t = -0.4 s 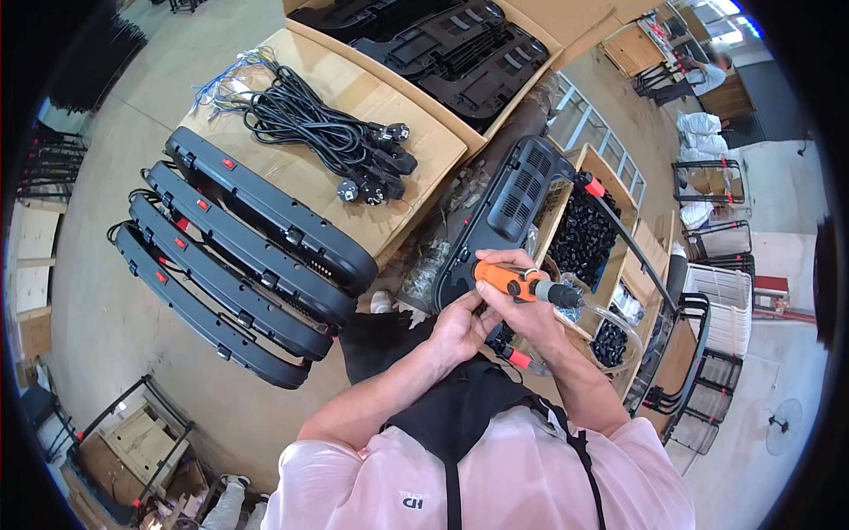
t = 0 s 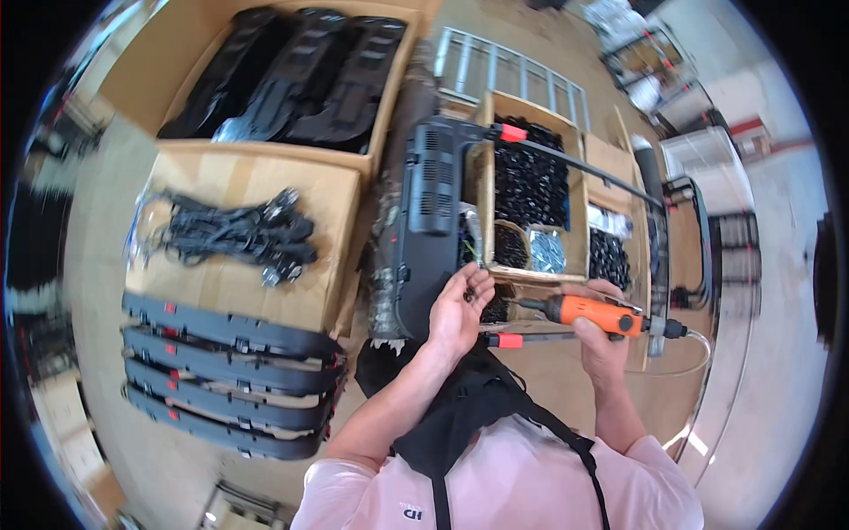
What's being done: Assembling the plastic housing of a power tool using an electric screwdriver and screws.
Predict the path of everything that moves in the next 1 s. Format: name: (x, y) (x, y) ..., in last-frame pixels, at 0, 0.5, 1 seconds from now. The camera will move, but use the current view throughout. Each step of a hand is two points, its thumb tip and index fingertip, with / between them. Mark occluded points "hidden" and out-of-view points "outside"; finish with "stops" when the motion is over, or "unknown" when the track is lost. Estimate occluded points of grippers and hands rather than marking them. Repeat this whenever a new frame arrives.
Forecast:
orange electric screwdriver: (600, 315) (600, 382) (526, 308)
left hand: (463, 274)/(477, 266) (537, 290)/(532, 285) (528, 324)/(498, 335)
right hand: (575, 326)/(589, 287) (594, 376)/(596, 368) (526, 304)/(518, 303)

